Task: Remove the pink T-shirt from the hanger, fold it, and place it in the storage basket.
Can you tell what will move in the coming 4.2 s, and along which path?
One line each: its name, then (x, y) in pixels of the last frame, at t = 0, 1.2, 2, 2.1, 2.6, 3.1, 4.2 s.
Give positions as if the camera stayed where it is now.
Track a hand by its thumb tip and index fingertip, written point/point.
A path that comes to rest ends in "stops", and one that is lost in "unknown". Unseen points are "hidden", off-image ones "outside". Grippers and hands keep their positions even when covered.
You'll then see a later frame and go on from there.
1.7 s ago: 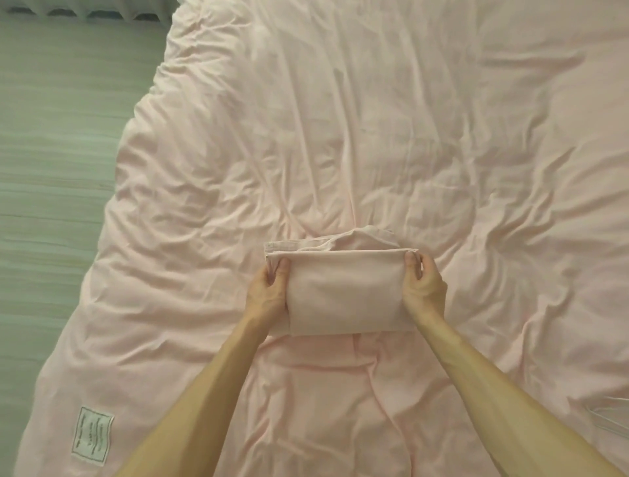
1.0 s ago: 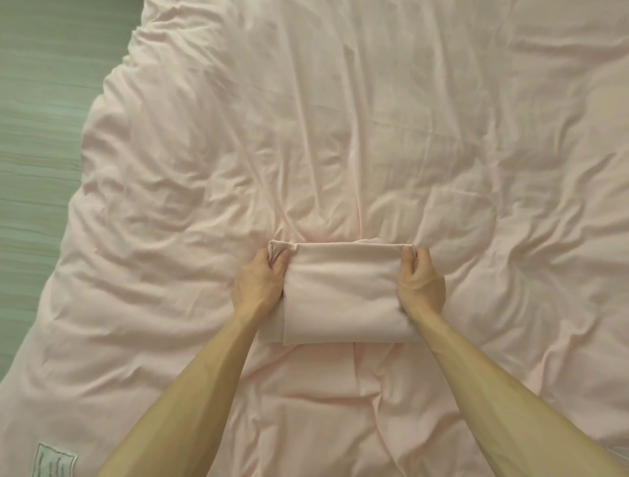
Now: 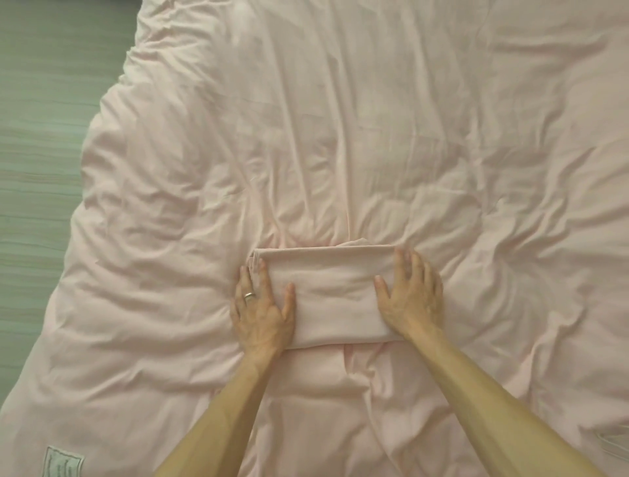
pink T-shirt: (336, 296) outside hidden hidden outside outside hidden
left hand: (290, 285)/(257, 262) outside unknown
right hand: (379, 277)/(403, 249) outside unknown

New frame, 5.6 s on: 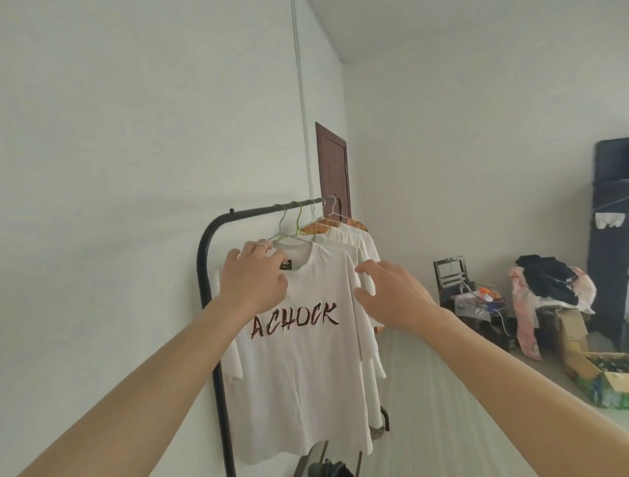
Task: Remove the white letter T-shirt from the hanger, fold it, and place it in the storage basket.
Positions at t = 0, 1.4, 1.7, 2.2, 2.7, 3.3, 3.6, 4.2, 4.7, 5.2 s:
white lettered T-shirt: (297, 352) (313, 343) (362, 382) outside hidden hidden hidden hidden hidden hidden
blue wire hanger: (283, 237) (302, 225) (343, 265) (549, 361) hidden hidden hidden hidden hidden hidden
left hand: (280, 269)/(285, 254) (262, 226)/(247, 203) (291, 246)/(285, 228) (513, 356)/(521, 357) unknown
right hand: (357, 283)/(356, 263) (330, 230)/(338, 245) (378, 277)/(387, 294) outside unknown

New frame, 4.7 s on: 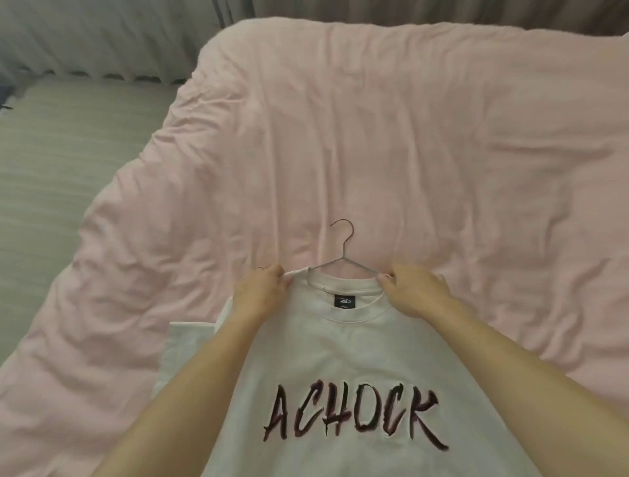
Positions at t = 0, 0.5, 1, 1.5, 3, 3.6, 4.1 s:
white lettered T-shirt: (352, 428) (357, 448) (353, 446) (348, 450) stops
blue wire hanger: (344, 262) (335, 259) (361, 255) (355, 261) (413, 278) (432, 197) outside
left hand: (287, 272)/(282, 277) (302, 274)/(295, 276) (298, 269)/(299, 277) (283, 282)/(267, 284) (258, 293)/(277, 281) (314, 269)/(296, 285) (322, 364)/(314, 326)
right hand: (384, 270)/(393, 283) (325, 246)/(341, 259) (360, 240)/(364, 263) (352, 246)/(357, 270) (399, 253)/(417, 292) (458, 167)/(420, 197) outside/(616, 423)

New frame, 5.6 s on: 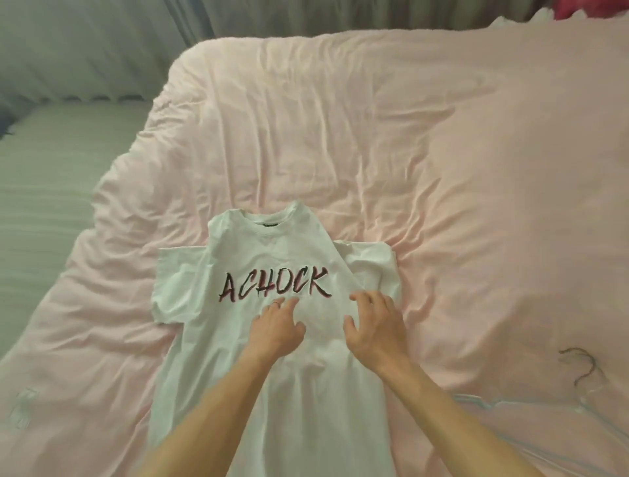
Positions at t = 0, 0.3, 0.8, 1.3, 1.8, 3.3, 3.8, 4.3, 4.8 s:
white lettered T-shirt: (285, 344) (285, 344) (307, 327) (297, 322) (290, 322) (270, 322) (295, 328) (307, 336) (300, 338)
left hand: (299, 320)/(295, 294) (191, 282)/(179, 266) (161, 264)/(161, 264) (116, 261)/(118, 267) (102, 258)/(106, 261) (104, 286)/(99, 282) (161, 279)/(159, 276) (168, 309)/(169, 304) (171, 309)/(168, 310)
right hand: (350, 320)/(353, 304) (255, 256)/(260, 242) (193, 226)/(196, 214) (200, 216)/(208, 209) (219, 208)/(232, 212) (143, 230)/(135, 231) (205, 236)/(209, 232) (213, 252)/(221, 257) (188, 234)/(188, 236)

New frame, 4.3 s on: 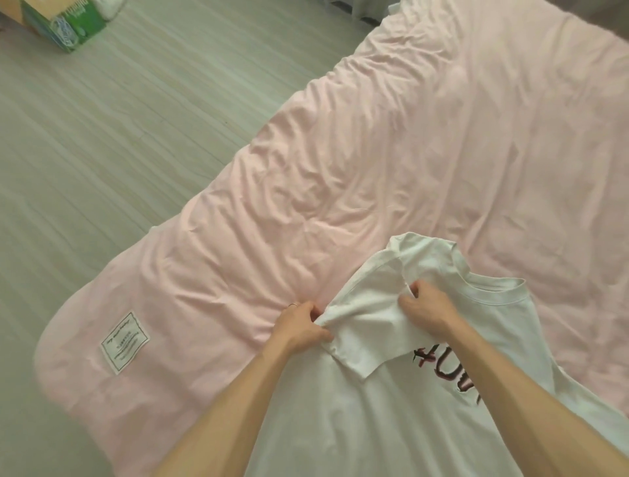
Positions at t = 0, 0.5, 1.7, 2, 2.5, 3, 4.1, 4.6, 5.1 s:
white lettered T-shirt: (413, 413) (399, 404) (441, 413) (461, 415) (470, 418) (462, 416) (429, 409) (435, 407) (453, 433)
left hand: (331, 338)/(325, 322) (328, 334)/(318, 327) (550, 316)/(541, 278) (533, 313)/(526, 303) (592, 372)/(602, 345) (610, 435)/(612, 398) (596, 466)/(598, 432) (579, 454)/(579, 415) (534, 349)/(530, 374)
right hand: (403, 291)/(408, 301) (377, 242)/(373, 243) (577, 381)/(581, 396) outside outside outside outside outside (567, 446)/(570, 428)

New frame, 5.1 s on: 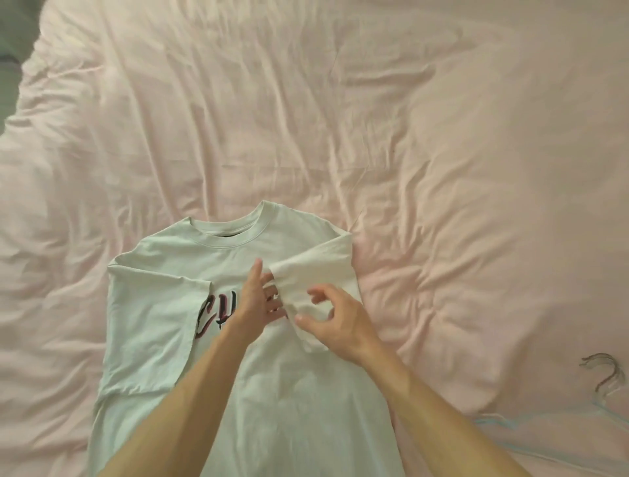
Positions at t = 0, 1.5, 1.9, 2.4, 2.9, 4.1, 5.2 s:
white lettered T-shirt: (251, 369) (259, 368) (245, 370) (251, 374) (251, 374) (260, 415) (258, 420)
left hand: (263, 260)/(288, 275) (335, 247)/(318, 248) (284, 263)/(282, 261) (272, 362)/(267, 329) outside outside outside
right hand: (297, 316)/(305, 298) (352, 329)/(349, 327) (312, 345)/(314, 352) (317, 346)/(320, 313) (336, 457)/(359, 418) outside outside

